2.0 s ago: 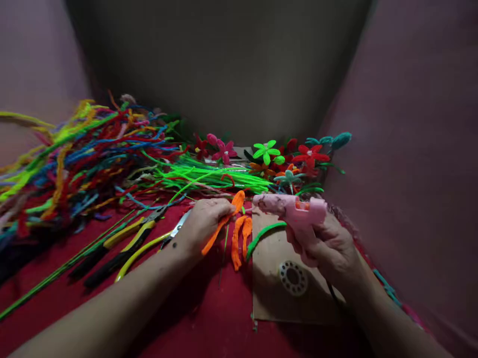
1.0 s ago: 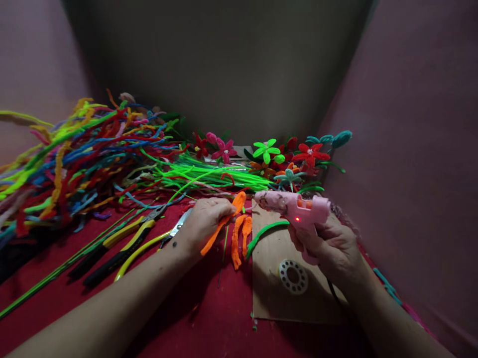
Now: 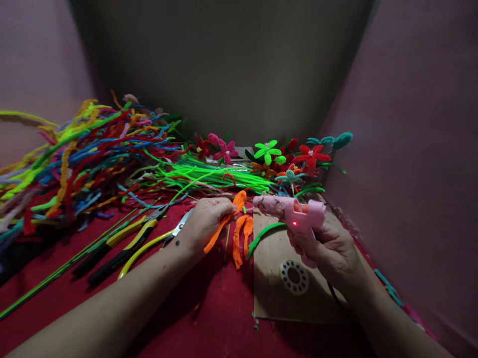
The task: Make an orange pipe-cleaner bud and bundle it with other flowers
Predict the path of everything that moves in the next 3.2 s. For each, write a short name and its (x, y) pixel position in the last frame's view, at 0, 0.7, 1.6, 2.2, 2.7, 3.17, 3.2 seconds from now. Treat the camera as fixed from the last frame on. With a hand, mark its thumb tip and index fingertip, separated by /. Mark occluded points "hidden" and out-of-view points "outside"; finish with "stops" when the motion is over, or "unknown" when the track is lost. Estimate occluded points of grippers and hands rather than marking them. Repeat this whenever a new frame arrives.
left hand: (235, 211)/(230, 221) (236, 210)/(230, 221) (239, 206)/(237, 214) (241, 206)/(240, 212) stops

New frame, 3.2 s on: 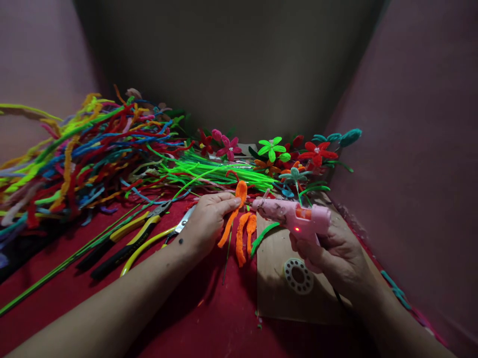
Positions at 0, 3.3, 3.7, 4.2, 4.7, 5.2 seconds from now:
pink hot glue gun: (300, 219) (301, 220) (303, 219) (308, 213) (343, 229) (343, 243)
right hand: (298, 240)/(294, 245) (299, 244)/(288, 231) (297, 241)/(290, 227) (303, 234)/(300, 236) (340, 248)/(337, 226) (348, 254)/(347, 240)

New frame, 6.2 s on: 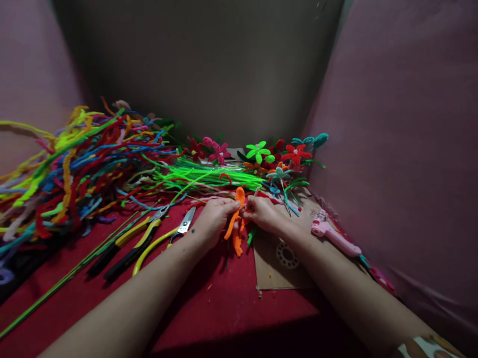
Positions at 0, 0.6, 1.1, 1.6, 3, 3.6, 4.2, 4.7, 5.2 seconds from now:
orange pipe-cleaner petal: (243, 221) (259, 194) (258, 197) (256, 198) (254, 200) (253, 200) stops
right hand: (247, 216)/(245, 215) (261, 195)/(256, 193) (257, 196)/(258, 197) (256, 198)/(256, 198) (255, 200)/(257, 203) (253, 200)/(256, 203) (249, 206)/(248, 205) (246, 205)/(246, 209) (244, 210)/(248, 210)

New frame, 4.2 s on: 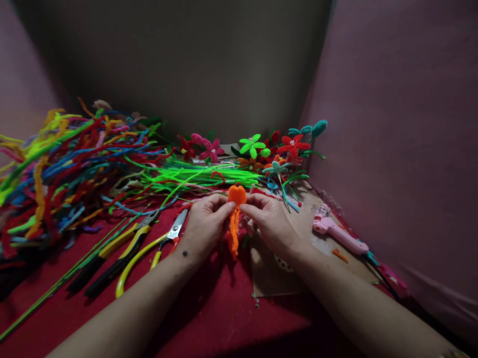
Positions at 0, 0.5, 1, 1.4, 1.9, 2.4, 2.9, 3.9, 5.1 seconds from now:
orange pipe-cleaner petal: (234, 198) (234, 197) (234, 199) (235, 204) (235, 206) (234, 206) (234, 205) (238, 203) (243, 197)
left hand: (240, 203)/(238, 207) (239, 202)/(235, 208) (241, 204)/(236, 207) (232, 197)/(230, 189) (229, 200)/(233, 199) (228, 200)/(231, 198) (228, 201)/(233, 201) (227, 208)/(235, 205) (225, 206)/(235, 199)
right hand: (239, 207)/(239, 206) (237, 206)/(238, 211) (235, 211)/(240, 211) (238, 215)/(239, 214) (240, 215)/(239, 208) (239, 216)/(243, 204) (242, 214)/(247, 213) (245, 216)/(253, 212) (254, 199)/(259, 205)

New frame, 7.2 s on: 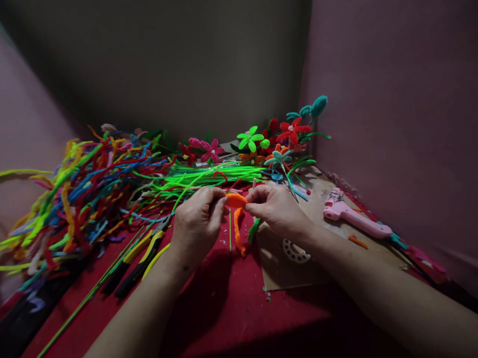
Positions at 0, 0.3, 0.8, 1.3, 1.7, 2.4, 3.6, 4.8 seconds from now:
orange pipe-cleaner petal: (235, 202) (235, 203) (237, 200) (240, 191) (256, 188) (240, 192) (222, 192) (232, 192)
orange pipe-cleaner petal: (238, 200) (238, 200) (240, 197) (244, 188) (260, 188) (246, 192) (224, 190) (235, 190)
left hand: (226, 201)/(229, 200) (226, 201)/(228, 203) (225, 197)/(229, 194) (221, 193)/(219, 195) (225, 197)/(229, 198) (239, 206)/(243, 207) (241, 199)/(239, 194) (243, 201)/(241, 204)
right hand: (249, 206)/(247, 208) (250, 205)/(245, 210) (252, 206)/(252, 210) (247, 201)/(252, 201) (254, 202)/(252, 204) (245, 205)/(254, 200) (246, 188)/(249, 195) (241, 197)/(240, 198)

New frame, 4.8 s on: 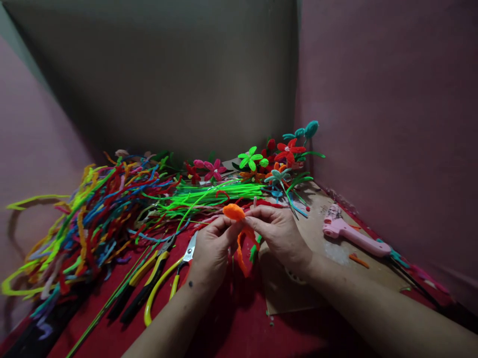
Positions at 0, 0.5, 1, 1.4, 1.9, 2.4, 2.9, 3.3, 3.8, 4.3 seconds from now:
orange pipe-cleaner petal: (234, 214) (241, 211) (243, 215) (238, 215) (241, 220) (244, 230) (243, 234) (242, 225) (243, 211) (241, 217)
orange pipe-cleaner petal: (237, 212) (246, 209) (247, 213) (241, 212) (242, 216) (247, 227) (249, 232) (244, 222) (247, 209) (243, 214)
left hand: (244, 222)/(243, 225) (241, 226)/(243, 229) (239, 226)/(242, 230) (226, 219)/(221, 213) (227, 231)/(234, 223) (229, 254)/(253, 245) (217, 286)/(251, 260) (226, 250)/(228, 226) (230, 223)/(229, 216) (229, 220)/(225, 212)
right hand: (243, 219)/(242, 220) (244, 220)/(241, 223) (241, 225)/(243, 233) (254, 214)/(247, 218) (254, 217)/(247, 216) (256, 223)/(247, 221) (258, 224)/(246, 223) (251, 224)/(246, 224) (246, 228)/(247, 234) (248, 218)/(245, 222)

